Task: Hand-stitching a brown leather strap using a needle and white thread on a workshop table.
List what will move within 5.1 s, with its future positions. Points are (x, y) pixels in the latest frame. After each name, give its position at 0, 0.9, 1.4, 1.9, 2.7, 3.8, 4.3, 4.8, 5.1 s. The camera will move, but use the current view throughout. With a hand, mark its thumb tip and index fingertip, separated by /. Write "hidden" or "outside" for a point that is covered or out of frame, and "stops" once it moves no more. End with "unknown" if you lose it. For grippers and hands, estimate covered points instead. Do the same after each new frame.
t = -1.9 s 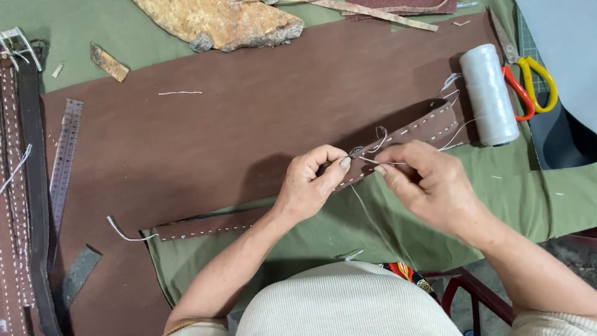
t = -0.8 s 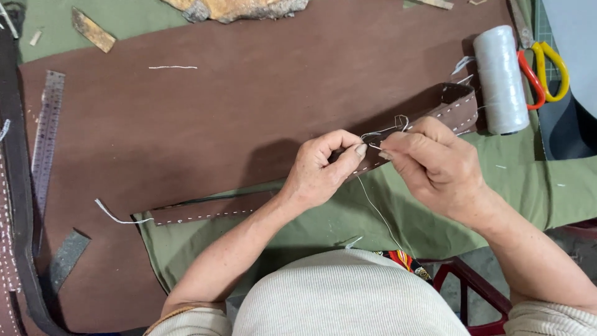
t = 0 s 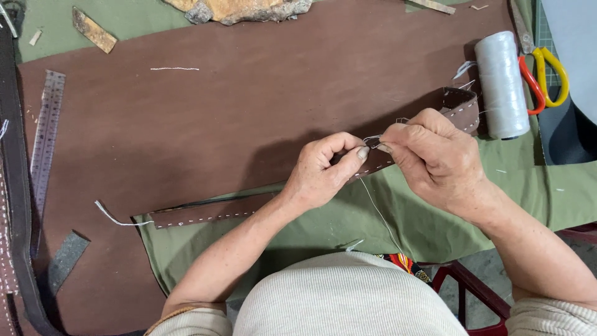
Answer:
brown leather strap with white stitching: (371, 162) (382, 172) (380, 169) (380, 167) (312, 199) (309, 201) (385, 207) (364, 176) (360, 159)
white sewing thread: (373, 140) (376, 134) (366, 130) (356, 126) (395, 153) (442, 134) (436, 113) (430, 93) (430, 93)
awl with light wooden handle: hidden hidden hidden hidden (375, 177) (375, 177) (375, 177) (380, 190) (383, 198)
left hand: (364, 151)/(368, 157) (370, 171)/(372, 169) (366, 170)/(372, 167) (366, 168)/(372, 165) (383, 223)/(388, 222) (380, 222)/(379, 221) (374, 208)/(378, 206) (356, 172)/(360, 172) (348, 155)/(351, 155)
right hand: (389, 138)/(381, 142) (374, 96)/(380, 100) unknown

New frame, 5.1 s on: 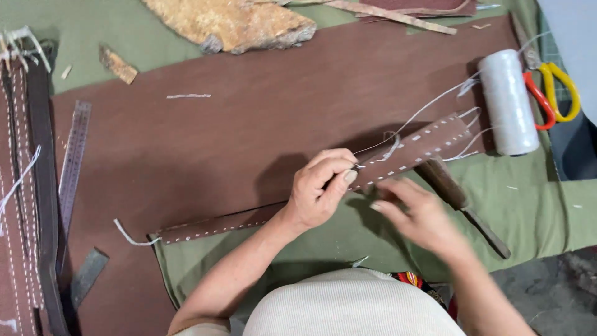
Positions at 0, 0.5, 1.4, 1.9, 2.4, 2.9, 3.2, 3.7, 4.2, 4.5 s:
brown leather strap with white stitching: (362, 175) (356, 172) (355, 188) (358, 199) (362, 203) (361, 204) (362, 206) (356, 207) (357, 211) (334, 191)
awl with light wooden handle: (385, 214) (391, 227) (383, 222) (386, 217) (388, 215) (382, 233) (382, 239) (377, 229) (397, 219) (381, 211)
left hand: (350, 171)/(354, 172) (346, 164)/(348, 172) (347, 174)/(348, 185) (352, 185)/(354, 191) (355, 190)/(355, 198) (352, 188)/(354, 197) (352, 192)/(354, 197) (345, 196)/(349, 198) (349, 198)/(351, 200) (319, 178)/(325, 183)
right hand: (377, 204)/(375, 186) (365, 195)/(356, 195) (365, 216)/(357, 215) (367, 219)/(364, 206) (374, 217)/(361, 210) (380, 219)/(357, 237) (376, 220)/(362, 246) (372, 223)/(358, 231) (373, 200)/(385, 205) (360, 204)/(382, 202)

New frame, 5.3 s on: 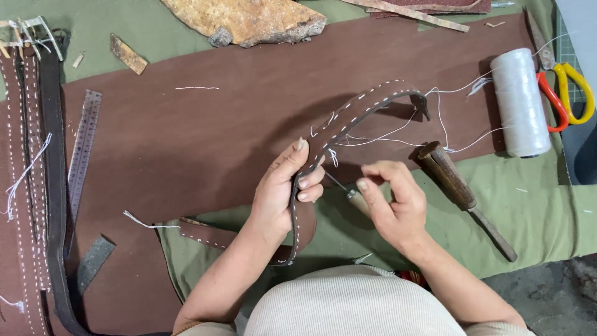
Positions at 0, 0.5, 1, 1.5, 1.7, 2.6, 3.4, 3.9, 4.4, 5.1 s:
brown leather strap with white stitching: (310, 161) (320, 173) (311, 163) (307, 158) (304, 158) (310, 160) (296, 157) (304, 163) stops
white sewing thread: (373, 140) (394, 141) (336, 165) (339, 171) (328, 159) (339, 159) (354, 136) (325, 157) (323, 157) (345, 164)
left hand: (305, 143)/(305, 158) (321, 152)/(321, 166) (309, 144)/(310, 161) (301, 139)/(305, 156) (301, 139)/(303, 157) (306, 143)/(307, 156) (290, 137)/(296, 151) (300, 145)/(303, 157) stops
right hand: (363, 179)/(367, 167) (337, 164)/(336, 155) (347, 178)/(344, 181) (358, 202)/(357, 205) (369, 193)/(366, 189) (356, 173)/(349, 176) (342, 166)/(339, 159) (327, 156)/(318, 147) (325, 151)/(318, 147) (373, 186)/(364, 190)

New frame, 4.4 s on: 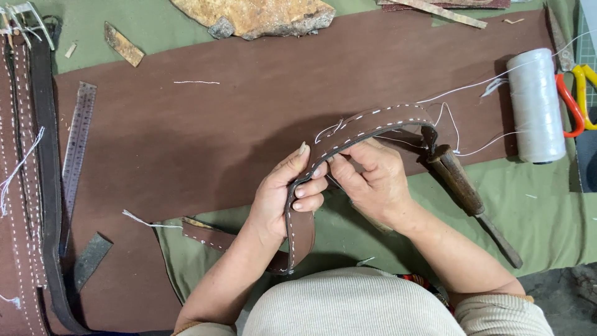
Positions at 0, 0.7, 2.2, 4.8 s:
brown leather strap with white stitching: (311, 166) (308, 164) (316, 173) (332, 172)
white sewing thread: (331, 161) (355, 171) (355, 168) hidden
left hand: (308, 147)/(310, 160) (305, 145)/(309, 157) (311, 156)/(327, 156) (326, 153)/(328, 155)
right hand: (333, 156)/(326, 151) (384, 195)/(375, 200) (369, 164)/(366, 163) unknown

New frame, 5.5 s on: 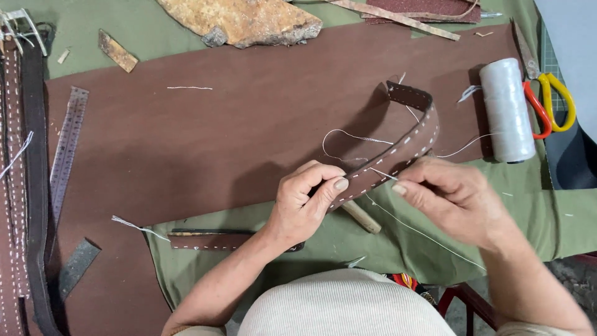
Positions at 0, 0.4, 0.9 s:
brown leather strap with white stitching: (347, 189) (330, 178) (323, 168)
white sewing thread: (384, 175) (414, 220) (341, 169)
left hand: (342, 181)/(343, 183) (329, 163)/(327, 174) (319, 154)/(318, 167)
right hand: (400, 192)/(397, 194) (512, 69)/(514, 50) (351, 175)/(340, 179)

